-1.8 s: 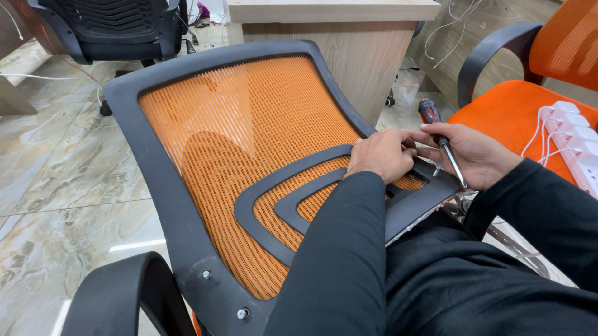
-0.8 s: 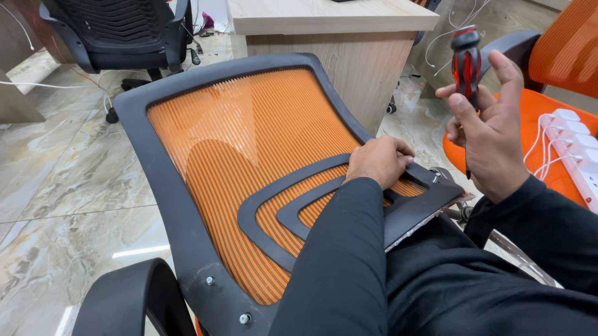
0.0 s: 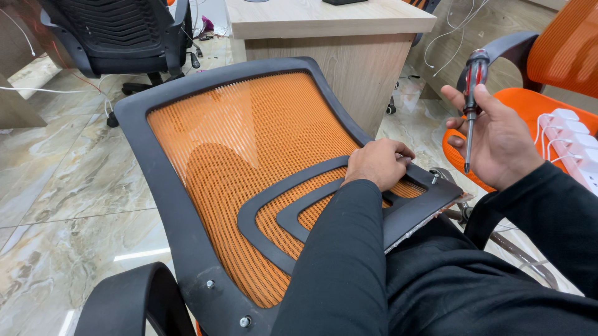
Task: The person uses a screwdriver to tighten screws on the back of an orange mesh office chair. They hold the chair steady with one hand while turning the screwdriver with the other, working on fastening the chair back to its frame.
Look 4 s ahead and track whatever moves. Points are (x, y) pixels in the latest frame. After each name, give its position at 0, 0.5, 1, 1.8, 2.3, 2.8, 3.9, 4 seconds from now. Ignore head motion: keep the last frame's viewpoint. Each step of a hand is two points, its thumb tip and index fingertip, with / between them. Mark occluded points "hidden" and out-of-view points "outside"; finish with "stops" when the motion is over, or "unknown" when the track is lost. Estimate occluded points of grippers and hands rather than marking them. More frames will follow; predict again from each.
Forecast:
red and black screwdriver: (472, 105) (475, 107) (474, 90) (461, 95) (460, 99) (461, 100) (480, 95) (482, 96)
left hand: (407, 162)/(411, 158) (406, 160)/(406, 158) (407, 160)/(406, 158) (407, 162)/(405, 157) (408, 163)/(406, 158) (411, 164)/(407, 159) (406, 160)/(414, 146) (407, 161)/(415, 145)
right hand: (482, 86)/(460, 90) (478, 94)/(473, 90) (472, 97)/(485, 73) (460, 104)/(474, 79) (448, 108)/(472, 80) (450, 105)/(469, 89) (475, 98)/(495, 82) (476, 98)/(496, 84)

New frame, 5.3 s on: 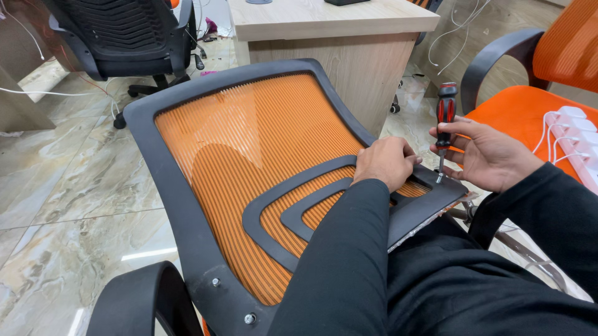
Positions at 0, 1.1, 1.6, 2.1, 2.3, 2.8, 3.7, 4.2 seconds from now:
red and black screwdriver: (444, 131) (436, 137) (436, 137) (433, 139) (433, 143) (433, 153) (433, 142) (433, 143)
orange mesh chair backrest: (275, 185) (273, 183) (273, 183) (273, 183) (271, 182) (270, 181) (251, 181) (252, 178)
left hand: (421, 161)/(412, 158) (414, 162)/(413, 158) (409, 165)/(416, 158) (409, 157)/(413, 156) (406, 131)/(394, 137) (338, 119)/(337, 143) (424, 176)/(374, 155) (353, 158)/(345, 158)
right hand: (446, 125)/(442, 129) (439, 129)/(430, 136) (438, 129)/(429, 135) (433, 133)/(427, 135) (432, 135)/(428, 133) (431, 144)/(427, 142) (432, 130)/(427, 125) (430, 132)/(427, 128)

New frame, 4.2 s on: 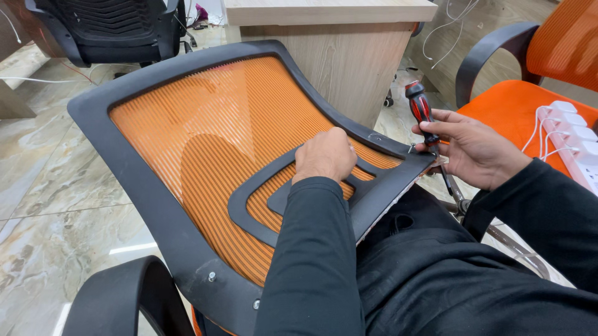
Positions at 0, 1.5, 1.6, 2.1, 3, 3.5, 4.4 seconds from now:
red and black screwdriver: (429, 134) (473, 90) (475, 90) (485, 88) (480, 81) (469, 82) (467, 81)
left hand: (349, 149)/(341, 149) (415, 147)/(416, 143) (414, 147)/(416, 144) (411, 133)/(408, 129) (411, 143)/(408, 139) (412, 142)/(410, 140) (415, 143)/(422, 137)
right hand: (427, 123)/(423, 119) (487, 79)/(483, 74) (488, 79)/(486, 73) (494, 79)/(506, 66) (476, 86)/(498, 65) (464, 90)/(490, 62) (461, 90)/(491, 58)

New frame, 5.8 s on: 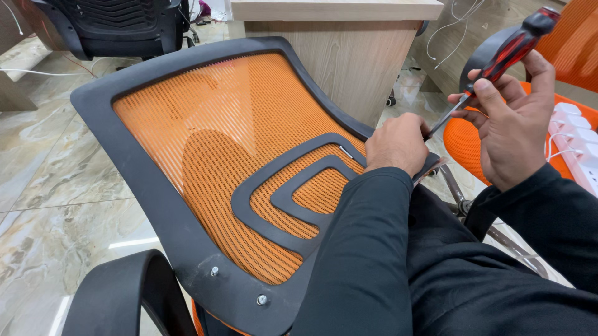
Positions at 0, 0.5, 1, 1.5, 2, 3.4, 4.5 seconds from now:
right hand: (482, 85)/(515, 48) (482, 86)/(512, 51) (475, 87)/(508, 56) (474, 86)/(508, 53) (460, 95)/(485, 70) (480, 85)/(538, 40) (472, 91)/(529, 43)

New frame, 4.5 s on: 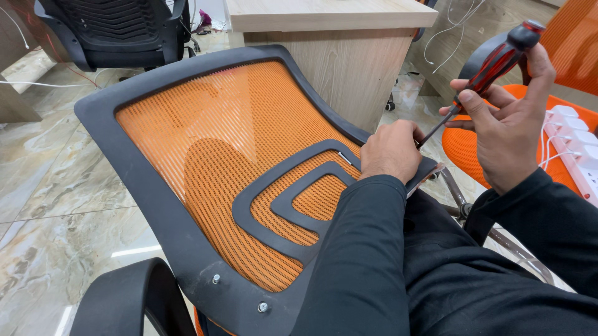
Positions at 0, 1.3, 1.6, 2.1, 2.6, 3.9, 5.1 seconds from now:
red and black screwdriver: (477, 87) (464, 81) stops
right hand: (466, 97)/(519, 50) (458, 98)/(505, 49) (463, 98)/(499, 55) (464, 93)/(492, 59) (464, 93)/(481, 63) (463, 93)/(471, 67) (467, 94)/(478, 67)

